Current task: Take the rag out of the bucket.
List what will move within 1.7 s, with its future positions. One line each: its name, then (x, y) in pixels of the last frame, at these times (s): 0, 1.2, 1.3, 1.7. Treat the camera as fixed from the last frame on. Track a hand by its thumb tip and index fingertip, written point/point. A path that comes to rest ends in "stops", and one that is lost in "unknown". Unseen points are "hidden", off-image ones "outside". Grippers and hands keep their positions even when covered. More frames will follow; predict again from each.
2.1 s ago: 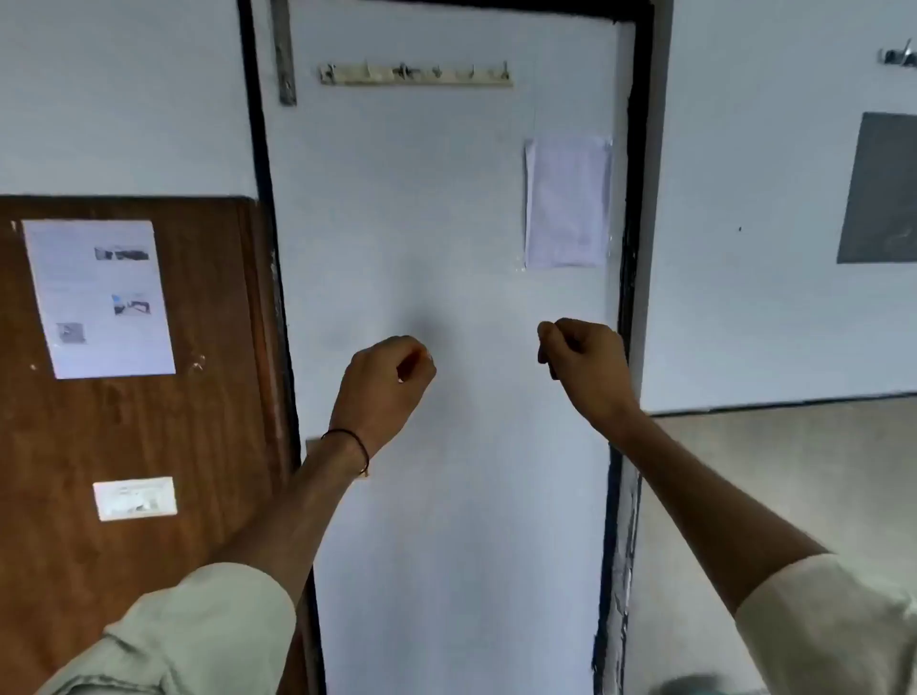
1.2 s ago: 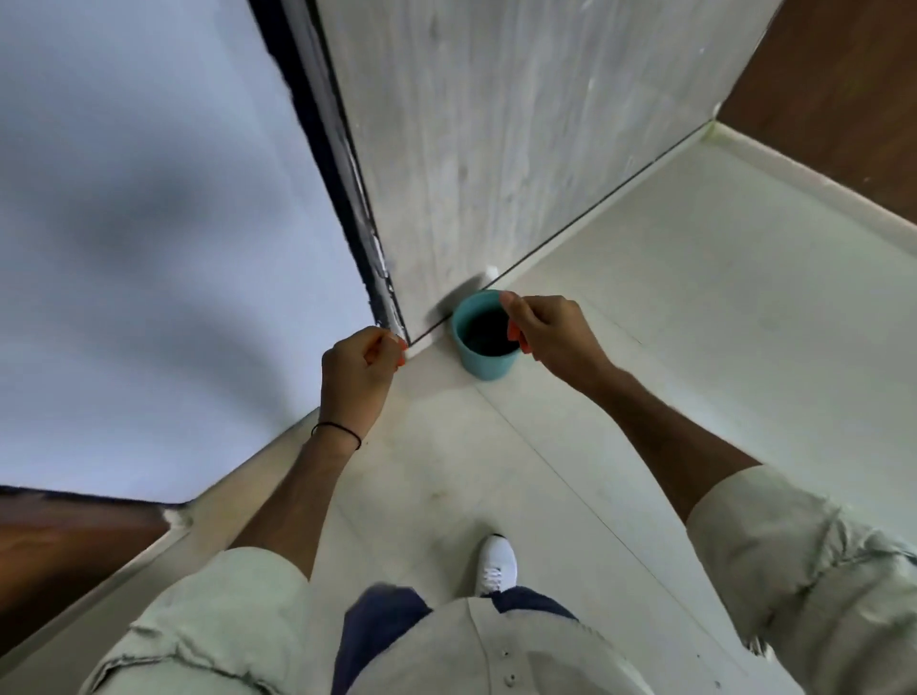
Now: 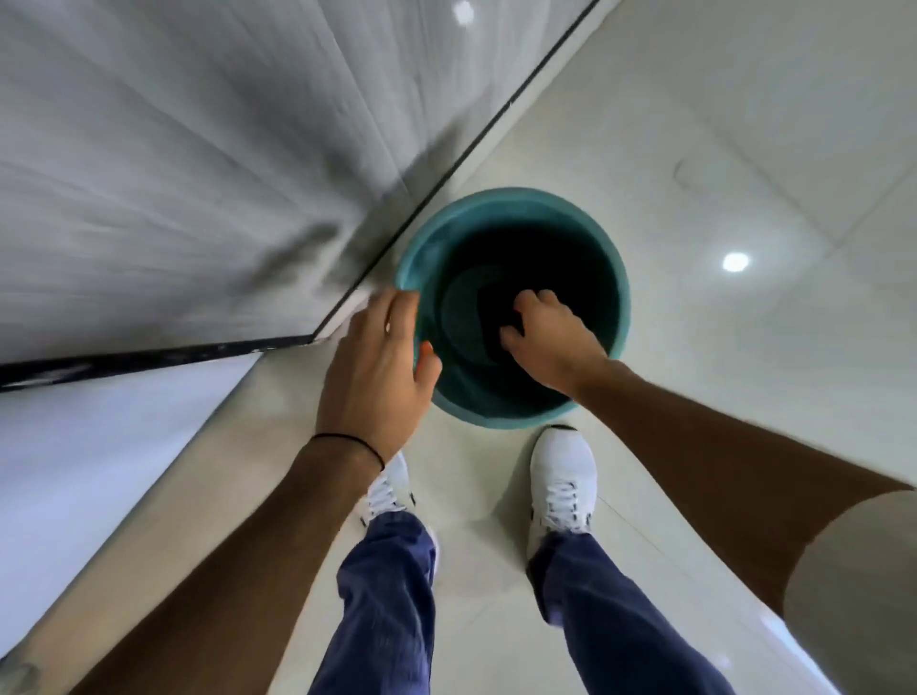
dark brown rag: (504, 315) (535, 370) (608, 477) hidden
left hand: (428, 346)/(415, 301) (398, 363)/(392, 324) (362, 420)/(353, 363) unknown
right hand: (504, 330)/(519, 313) (547, 383)/(523, 311) (647, 503)/(554, 341) unknown

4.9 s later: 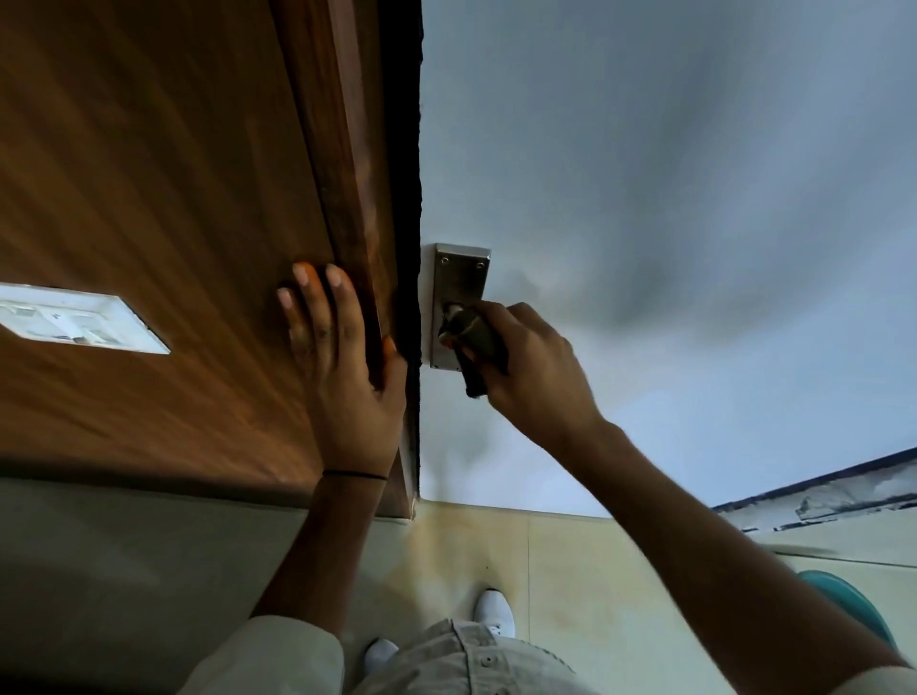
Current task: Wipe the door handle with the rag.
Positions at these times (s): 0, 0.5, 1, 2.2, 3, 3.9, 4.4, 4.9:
dark brown rag: (474, 345) (464, 343) (472, 341) (566, 360) (519, 389) (458, 378) (560, 371) (469, 350)
right hand: (470, 358)/(471, 314) (461, 344)/(476, 319) (473, 330)/(484, 319) (565, 337)/(559, 347) (529, 381)/(520, 347) (465, 362)/(460, 347) (542, 361)/(553, 348) (477, 345)/(474, 316)

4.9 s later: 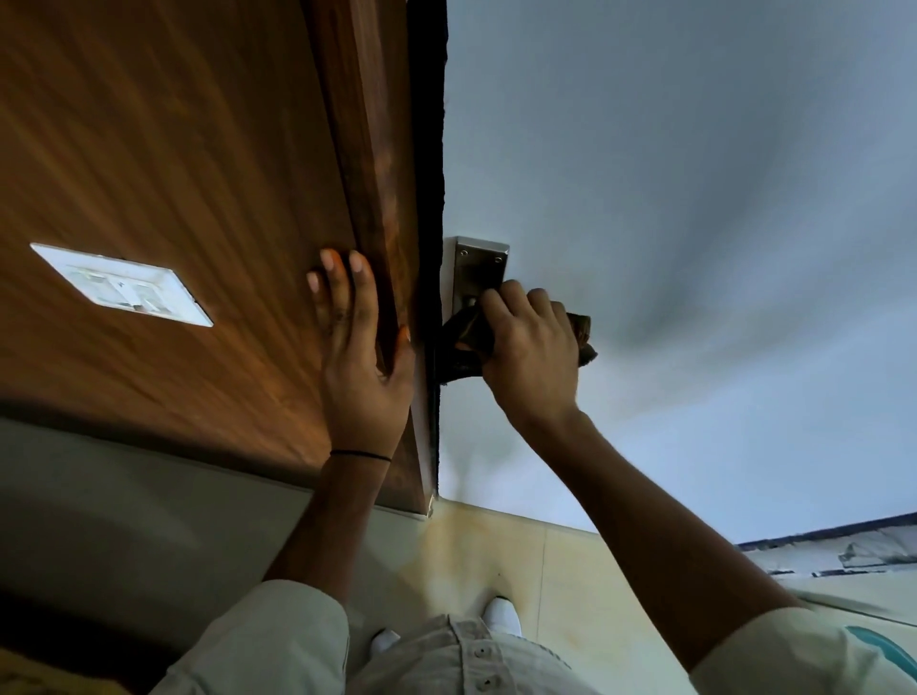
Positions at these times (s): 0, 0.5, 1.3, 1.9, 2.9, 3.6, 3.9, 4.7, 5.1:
dark brown rag: (484, 344) (483, 338) (489, 340) (507, 346) (492, 354) (496, 350) (484, 348) (531, 371) (519, 368)
right hand: (492, 340)/(491, 311) (470, 335)/(485, 307) (476, 346)/(491, 315) (503, 360)/(504, 311) (487, 331)/(499, 315) (494, 352)/(501, 329) (472, 340)/(494, 314) (568, 356)/(531, 341) (549, 352)/(526, 340)

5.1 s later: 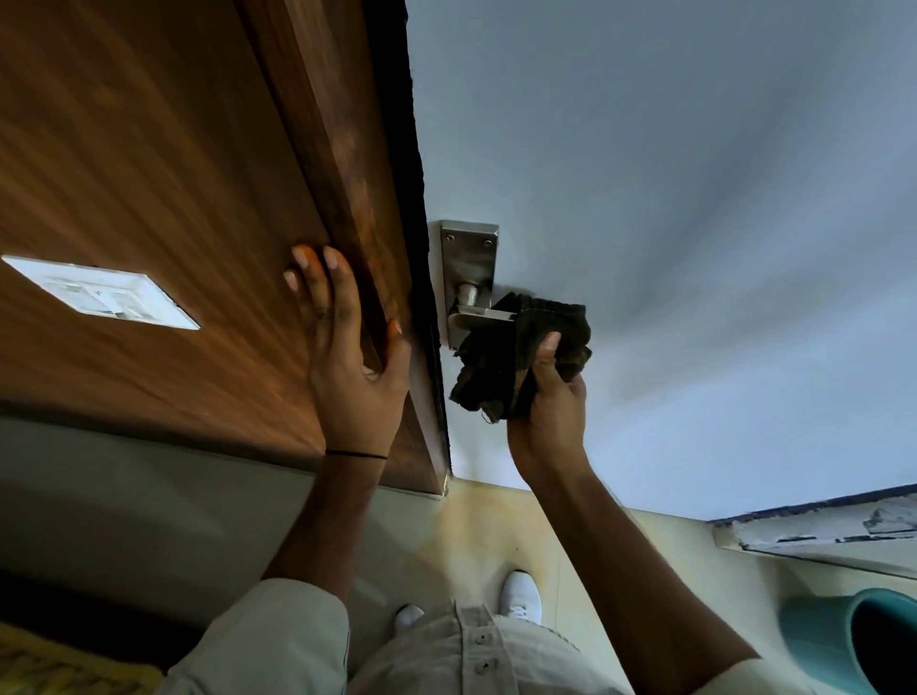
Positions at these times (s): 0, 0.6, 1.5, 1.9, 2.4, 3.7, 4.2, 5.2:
dark brown rag: (519, 355) (492, 363) (478, 371) (480, 375) (546, 399) (469, 324) (558, 350) (480, 327)
right hand: (549, 338)/(525, 325) (503, 360)/(497, 327) (491, 374)/(477, 343) (490, 375)/(477, 345) (555, 402)/(531, 376) (483, 337)/(446, 343) (576, 364)/(527, 345) (495, 335)/(439, 322)

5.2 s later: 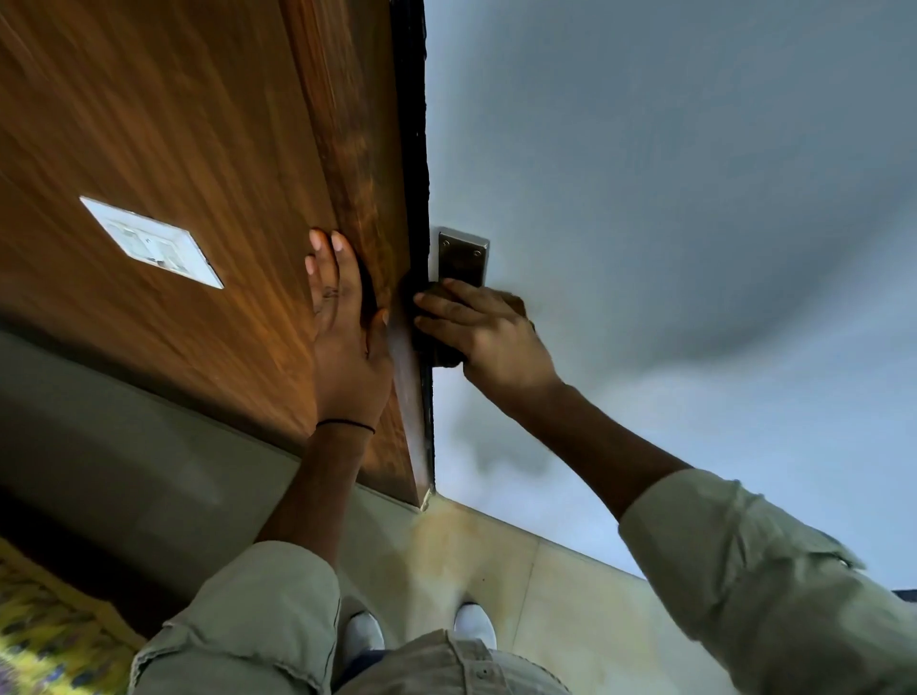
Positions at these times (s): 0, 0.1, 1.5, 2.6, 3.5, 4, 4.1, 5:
dark brown rag: (461, 330) (469, 333) (503, 387) (484, 386) (416, 338) (518, 384) (544, 387) (524, 309)
right hand: (474, 340)/(424, 317) (486, 340)/(437, 317) (511, 388)/(513, 360) (495, 363)/(498, 355) (425, 351)/(417, 322) (519, 394)/(515, 355) (547, 394)/(531, 346) (554, 300)/(518, 300)

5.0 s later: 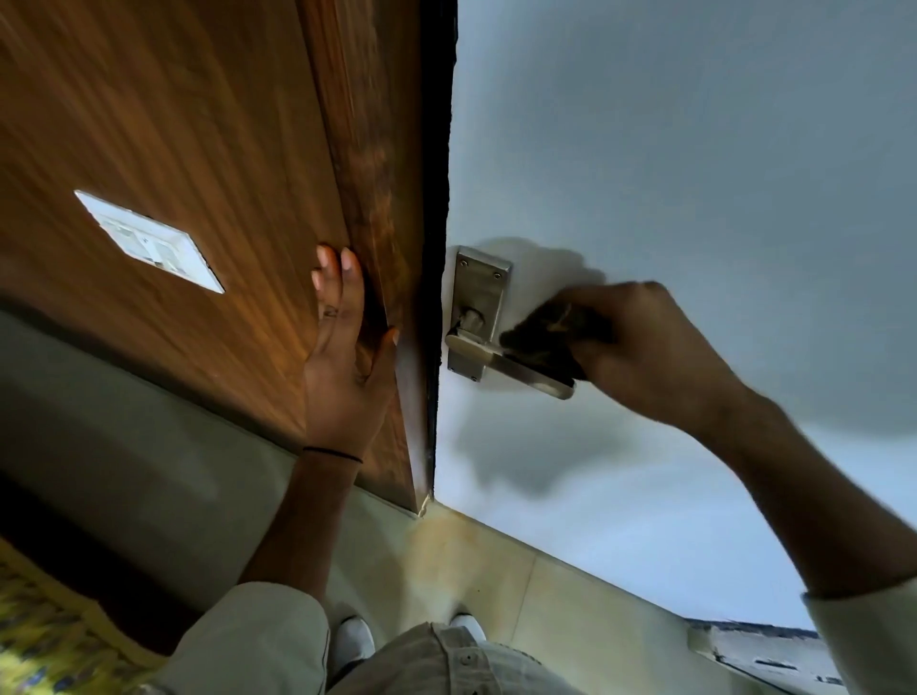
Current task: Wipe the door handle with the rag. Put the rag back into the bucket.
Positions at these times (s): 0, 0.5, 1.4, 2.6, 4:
dark brown rag: (549, 341) (425, 365) (594, 413) outside outside
left hand: (393, 327)/(339, 257) (387, 334)/(342, 261) (381, 344)/(340, 266) outside outside
right hand: (583, 335)/(543, 331) (422, 370)/(418, 344) (637, 421)/(563, 416) outside outside

